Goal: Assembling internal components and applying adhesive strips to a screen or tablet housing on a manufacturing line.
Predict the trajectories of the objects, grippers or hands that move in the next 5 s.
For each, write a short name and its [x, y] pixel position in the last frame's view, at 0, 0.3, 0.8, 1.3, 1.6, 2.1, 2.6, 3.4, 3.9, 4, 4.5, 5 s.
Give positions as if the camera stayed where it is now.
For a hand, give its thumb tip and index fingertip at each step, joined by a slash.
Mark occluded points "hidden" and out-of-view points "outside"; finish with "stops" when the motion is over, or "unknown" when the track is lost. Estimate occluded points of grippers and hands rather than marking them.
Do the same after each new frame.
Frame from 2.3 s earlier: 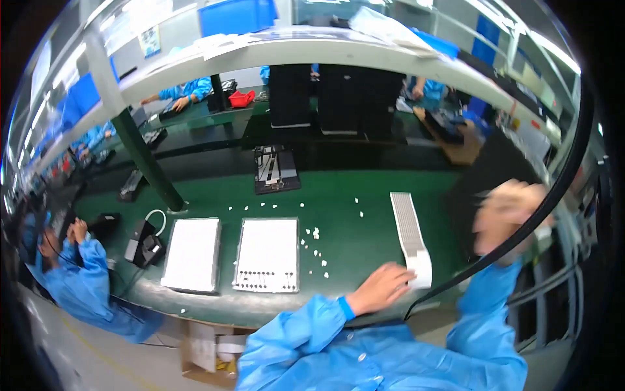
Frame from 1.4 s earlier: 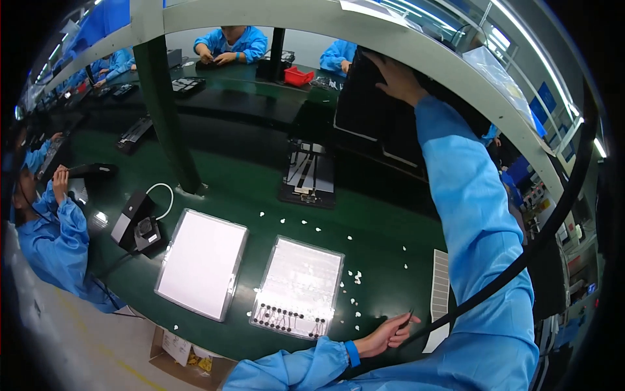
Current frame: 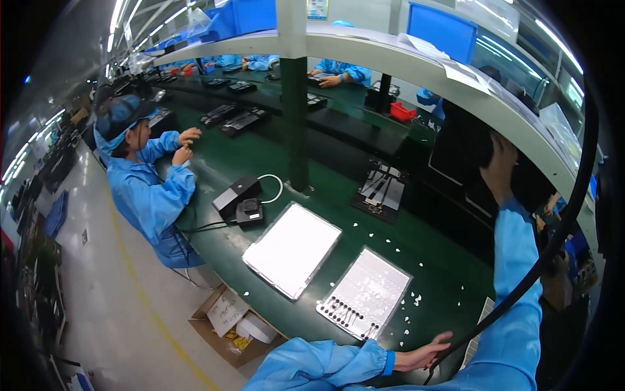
black tweezers: hidden hidden hidden hidden hidden [428, 322] [511, 379] [481, 359] [496, 360] [502, 350] [474, 282] [473, 283]
white sheet of adhesive strips: [482, 323] [482, 323] [482, 323] [482, 323] [482, 323] [482, 323] [482, 323] [473, 345] [481, 345] stops
stack of black tablet housings: [467, 142] [491, 274] outside [400, 324] [448, 335] [442, 340] stops
black and silver tablet housing: hidden [498, 252] [426, 390] [390, 300] [447, 329] [445, 337] stops
left hand: [448, 342]/[454, 339] [448, 336]/[458, 339] [432, 344]/[429, 366] [379, 326]/[384, 329] [423, 320]/[416, 314] [438, 320]/[439, 285] [482, 389]/[500, 370] [451, 370]/[461, 368] [479, 350]/[483, 348] [478, 289]/[482, 283] [448, 270]/[449, 266] [443, 296]/[449, 292]
right hand: [482, 163]/[494, 131] [513, 314]/[537, 309] outside outside/[490, 371] [451, 355]/[466, 331] [473, 353]/[487, 334] [513, 375]/[517, 363] [482, 356]/[477, 356] [501, 356]/[495, 353] [507, 348]/[501, 344] [471, 279]/[465, 284] [470, 280]/[465, 285]

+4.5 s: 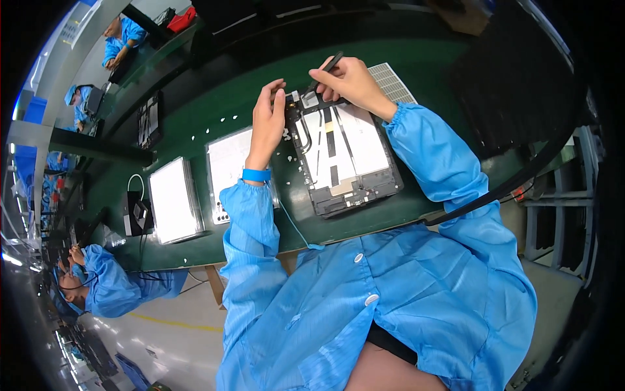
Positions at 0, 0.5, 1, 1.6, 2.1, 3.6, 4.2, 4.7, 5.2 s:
black tweezers: [324, 72] [324, 75] [453, 85] [437, 129] [436, 86] [280, 126] [252, 196] [230, 180] [227, 176]
white sheet of adhesive strips: [393, 87] [393, 87] [393, 87] [412, 123] [382, 81] stops
small black wired component: hidden hidden hidden hidden hidden hidden [249, 207] [245, 193] [242, 189]
left hand: [281, 90]/[285, 85] [296, 115]/[300, 106] [337, 108]/[337, 98] [415, 166]/[419, 153] [413, 153]/[413, 143] [259, 198]/[254, 191] [250, 212]/[245, 213] [246, 197]/[245, 193] [245, 194]/[240, 191]
right hand: [313, 75]/[320, 82] [314, 76]/[321, 83] [441, 83]/[433, 81] [431, 128]/[430, 131] [433, 79]/[426, 85] [275, 139]/[264, 136] [271, 193]/[261, 197] [246, 190]/[238, 185] [244, 187]/[236, 181]

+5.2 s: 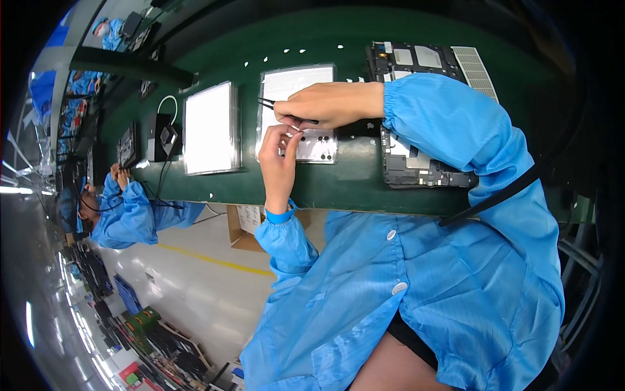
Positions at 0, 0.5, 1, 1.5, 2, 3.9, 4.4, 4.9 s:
black tweezers: [285, 110] [303, 65] [476, 32] [459, 56] [455, 60] [469, 102] [461, 120] [527, 137]
black and silver tablet housing: [420, 115] [420, 115] [420, 115] [416, 122] [417, 121] [337, 4] stops
small black wired component: [298, 129] [302, 79] [450, 31] [437, 59] [433, 65] hidden hidden hidden
left hand: [299, 135]/[294, 130] [307, 86]/[299, 81] [451, 38]/[449, 26] [435, 62]/[430, 57] [435, 75]/[429, 69] [389, 133]/[369, 106] [372, 122]/[355, 100] [451, 138]/[455, 115]
right hand: [302, 127]/[296, 119] [310, 77]/[302, 67] [459, 32]/[459, 25] [440, 57]/[454, 49] [436, 66]/[441, 53] [462, 97]/[465, 91] [454, 124]/[455, 124] [521, 133]/[511, 122]

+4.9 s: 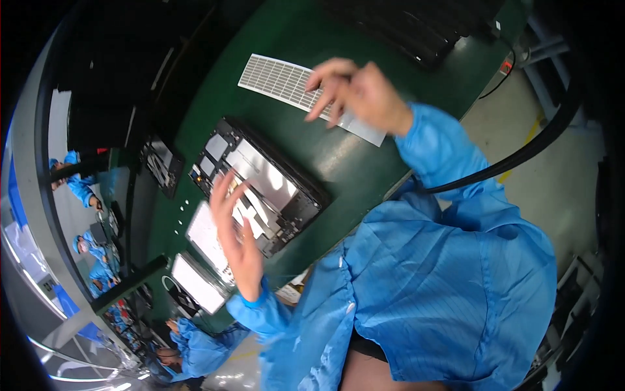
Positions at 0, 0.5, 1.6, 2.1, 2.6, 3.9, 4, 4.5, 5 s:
black tweezers: [337, 78] [345, 81] [213, 106] [205, 127] [197, 118] [330, 63] [294, 58] [227, 101] [226, 101]
white sheet of adhesive strips: [305, 93] [319, 99] [275, 76] [275, 76] [275, 76] [317, 95] [311, 95] [275, 77] [275, 77]
left hand: [260, 207]/[251, 180] [342, 149]/[348, 127] [218, 194]/[200, 190] [218, 183]/[204, 177] [213, 181]/[206, 169] [339, 149]/[343, 125] [330, 152]/[333, 126] [223, 159]/[217, 151] [230, 158]/[225, 142]
right hand: [321, 90]/[309, 91] [337, 89]/[337, 89] [204, 116]/[213, 112] [197, 136]/[207, 131] [191, 133]/[197, 128] [320, 69]/[320, 70] [284, 64]/[285, 66] [217, 107]/[228, 106] [217, 109]/[225, 105]

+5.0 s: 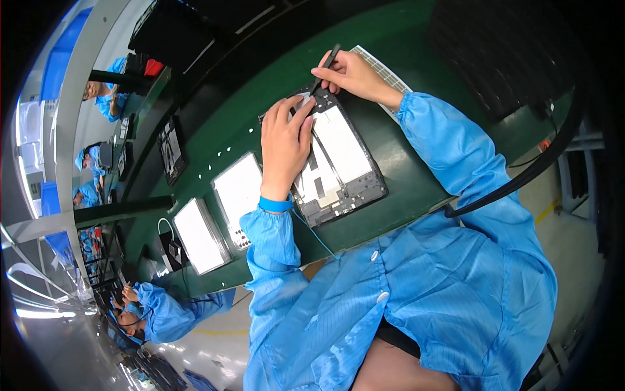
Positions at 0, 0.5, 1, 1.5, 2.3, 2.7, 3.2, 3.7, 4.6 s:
black tweezers: [325, 69] [286, 118] [239, 202] [229, 183] [233, 179] [223, 154] [316, 62] [330, 74] [326, 76]
small black wired component: hidden hidden [259, 220] [245, 210] [247, 207] [239, 184] [290, 84] [315, 98] [315, 103]
left hand: [310, 120]/[312, 103] [303, 205]/[299, 195] [270, 236]/[267, 237] [249, 218]/[243, 217] [251, 212]/[246, 213] [242, 190]/[232, 185] [290, 93]/[285, 85] [314, 104]/[310, 102] [320, 108]/[315, 106]
right hand: [315, 72]/[321, 73] [280, 129]/[271, 127] [259, 217]/[245, 209] [239, 203]/[232, 191] [236, 200]/[232, 190] [229, 176]/[224, 163] [300, 78]/[300, 70] [321, 93]/[316, 76] [323, 102]/[316, 81]

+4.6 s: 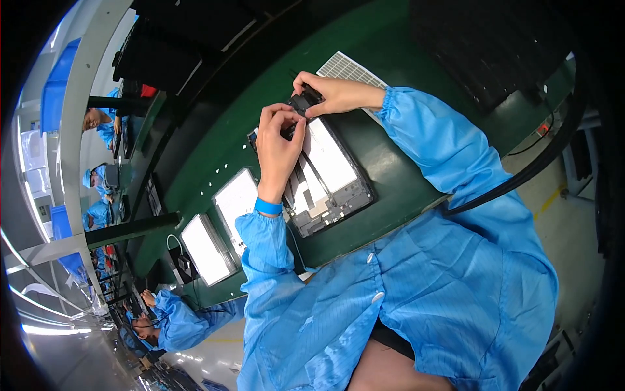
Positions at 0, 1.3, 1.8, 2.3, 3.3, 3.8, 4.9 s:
black tweezers: [309, 89] [255, 48] [427, 93] [414, 110] [286, 107] [309, 77] [392, 68]
white sheet of adhesive strips: [353, 74] hidden [384, 108] [392, 106] [340, 101] [340, 101] [388, 78]
black and silver tablet housing: [315, 168] [198, 139] stops
left hand: [305, 122]/[300, 120] [318, 228]/[325, 208] [395, 167]/[403, 147] [394, 161]/[405, 144] [277, 159]/[267, 148] [282, 154]/[280, 144] [365, 107]/[355, 84]
right hand: [309, 115]/[300, 95] [245, 52]/[243, 55] [413, 100]/[414, 99] [407, 121]/[404, 115] [278, 113]/[285, 114] [296, 88]/[295, 87] [380, 96]/[377, 75]

